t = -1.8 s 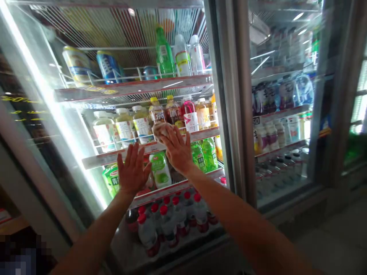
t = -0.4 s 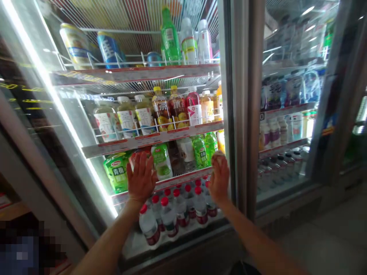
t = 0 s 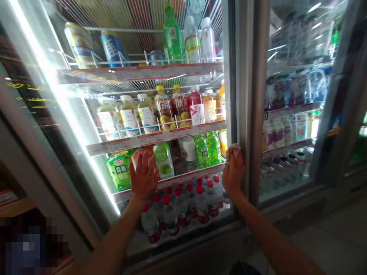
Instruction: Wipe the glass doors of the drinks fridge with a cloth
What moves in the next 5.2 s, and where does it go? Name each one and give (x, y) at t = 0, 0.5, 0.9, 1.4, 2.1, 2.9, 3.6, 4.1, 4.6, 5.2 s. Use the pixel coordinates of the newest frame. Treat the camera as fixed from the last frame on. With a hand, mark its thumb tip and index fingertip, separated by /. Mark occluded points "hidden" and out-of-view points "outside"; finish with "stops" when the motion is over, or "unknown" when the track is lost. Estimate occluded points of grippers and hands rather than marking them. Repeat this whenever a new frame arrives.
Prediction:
small pale wiping cloth: (233, 151) (229, 143) (211, 140) (211, 136) (227, 115) (199, 129) (211, 114) (176, 120) (155, 140) (141, 181)
left hand: (157, 169)/(154, 157) (159, 173)/(155, 162) (159, 173)/(155, 162) (158, 173)/(155, 162) (158, 174)/(155, 162) (151, 155)/(143, 140) (150, 161)/(144, 147) (146, 172)/(144, 158) (123, 181)/(119, 166) (109, 189)/(102, 173)
right hand: (221, 167)/(223, 154) (219, 160)/(219, 147) (210, 157)/(206, 144) (211, 150)/(206, 137) (219, 133)/(219, 117) (203, 144)/(197, 131) (209, 137)/(204, 122) (185, 142)/(175, 129) (172, 152)/(155, 143) (159, 180)/(139, 178)

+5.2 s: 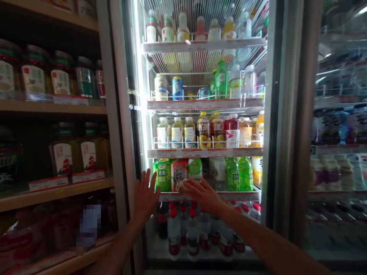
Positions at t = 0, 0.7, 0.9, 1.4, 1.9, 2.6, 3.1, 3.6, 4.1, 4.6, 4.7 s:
small pale wiping cloth: (182, 186) (219, 133) (209, 167) (242, 153) (273, 137) (265, 103) (262, 96) (260, 96) (263, 90) (257, 100) (245, 111)
left hand: (157, 185)/(156, 171) (188, 157)/(187, 144) (189, 158)/(187, 145) (188, 157)/(187, 144) (190, 157)/(187, 144) (185, 149)/(185, 137) (180, 127)/(177, 114) (180, 127)/(176, 114) (179, 128)/(176, 114) stops
right hand: (195, 189)/(181, 183) (223, 153)/(216, 140) (223, 175)/(212, 167) (250, 164)/(242, 152) (270, 146)/(273, 129) (255, 120)/(257, 103) (254, 115)/(254, 98) (253, 114)/(252, 97) (251, 110)/(250, 93) (250, 119)/(245, 105) (244, 127)/(239, 113)

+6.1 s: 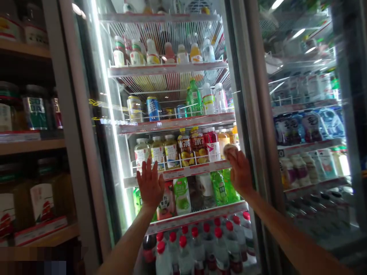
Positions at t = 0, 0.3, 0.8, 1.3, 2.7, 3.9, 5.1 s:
small pale wiping cloth: (230, 151) (198, 163) (198, 169) (198, 168) (131, 136) (173, 163) (178, 176)
right hand: (230, 167)/(225, 155) (207, 177)/(199, 166) (209, 182)/(201, 171) (206, 182)/(199, 171) (213, 145)/(212, 131) (215, 146)/(214, 134) (214, 166)/(211, 155)

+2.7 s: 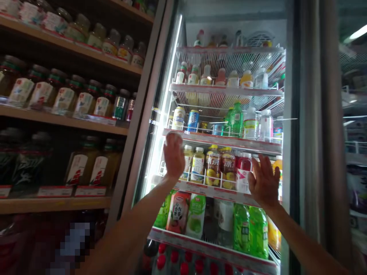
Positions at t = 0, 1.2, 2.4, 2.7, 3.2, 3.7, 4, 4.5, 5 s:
small pale wiping cloth: (174, 140) (202, 176) (202, 192) (194, 192) (186, 200) (180, 201) (160, 196) (174, 201) (171, 184)
left hand: (183, 150)/(183, 139) (195, 187)/(202, 177) (199, 207)/(206, 199) (192, 208)/(197, 198) (184, 216)/(190, 206) (178, 216)/(185, 205) (165, 212)/(173, 201) (177, 216)/(185, 206) (178, 199)/(183, 189)
right hand: (249, 173)/(252, 158) (252, 175)/(254, 161) (246, 198)/(246, 183) (237, 206)/(235, 192) (235, 209)/(232, 195) (235, 209)/(232, 195) (235, 211)/(231, 195) (235, 216)/(233, 200) (234, 221)/(232, 205)

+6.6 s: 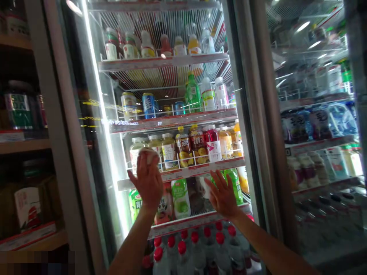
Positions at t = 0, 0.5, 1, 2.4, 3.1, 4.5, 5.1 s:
small pale wiping cloth: (149, 157) (143, 154) (142, 148) (196, 144) (166, 138) (199, 156) (239, 167)
left hand: (163, 170)/(165, 158) (158, 164)/(158, 153) (157, 159)/(157, 148) (190, 155)/(195, 146) (171, 155)/(159, 133) (169, 174)/(163, 158) (168, 176)/(163, 162)
right hand: (211, 191)/(205, 180) (211, 191)/(205, 180) (211, 192)/(205, 180) (207, 175)/(201, 163) (169, 149)/(165, 133) (209, 173)/(204, 161) (232, 182)/(237, 169)

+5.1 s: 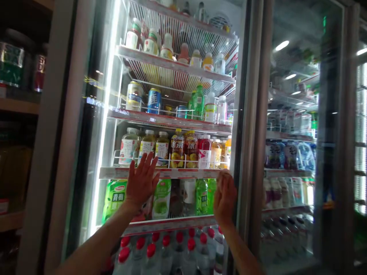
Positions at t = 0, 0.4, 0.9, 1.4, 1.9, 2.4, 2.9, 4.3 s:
small pale wiping cloth: (224, 177) (208, 190) (194, 201) (198, 208) (195, 218) (187, 227) (175, 227) (230, 218)
left hand: (158, 173)/(158, 157) (159, 180)/(159, 166) (160, 184)/(159, 170) (161, 207)/(162, 192) (160, 222)/(160, 206) (155, 233)/(157, 213) (153, 238)/(156, 219) (159, 230)/(158, 210)
right hand: (215, 190)/(223, 179) (207, 205)/(211, 193) (200, 217)/(199, 204) (201, 225)/(204, 211) (201, 234)/(200, 219) (193, 243)/(191, 228) (185, 238)/(177, 224) (227, 225)/(232, 211)

